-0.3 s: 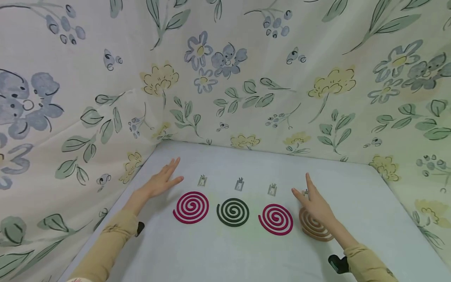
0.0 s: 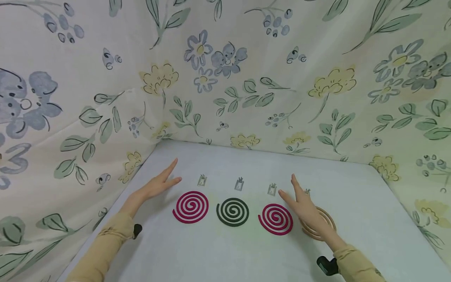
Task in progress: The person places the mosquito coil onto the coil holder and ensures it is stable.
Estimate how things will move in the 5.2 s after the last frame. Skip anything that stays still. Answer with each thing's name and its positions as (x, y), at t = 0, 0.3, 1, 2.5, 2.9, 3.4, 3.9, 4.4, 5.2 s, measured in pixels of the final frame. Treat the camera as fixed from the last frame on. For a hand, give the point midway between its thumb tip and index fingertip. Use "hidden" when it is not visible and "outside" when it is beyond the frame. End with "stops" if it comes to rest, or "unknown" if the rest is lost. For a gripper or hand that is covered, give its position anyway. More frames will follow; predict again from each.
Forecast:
left hand: (177, 169) (177, 175) (181, 186) (181, 200) stops
right hand: (287, 184) (275, 187) (247, 192) (202, 211) (201, 211) (201, 211) (201, 211) (202, 210) (202, 208)

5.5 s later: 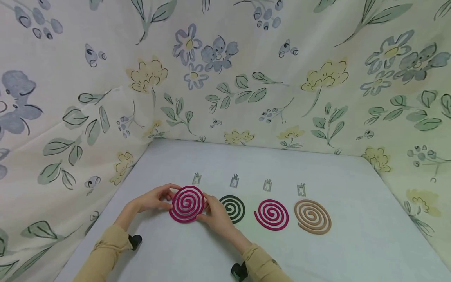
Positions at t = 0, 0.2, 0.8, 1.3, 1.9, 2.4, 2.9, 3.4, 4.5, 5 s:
magenta spiral mosquito coil: (187, 204) (188, 202) (194, 196) (197, 183) (195, 175) stops
left hand: (176, 199) (176, 198) (179, 191) (180, 179) (179, 173) stops
right hand: (197, 206) (199, 205) (207, 199) (213, 188) (210, 181) stops

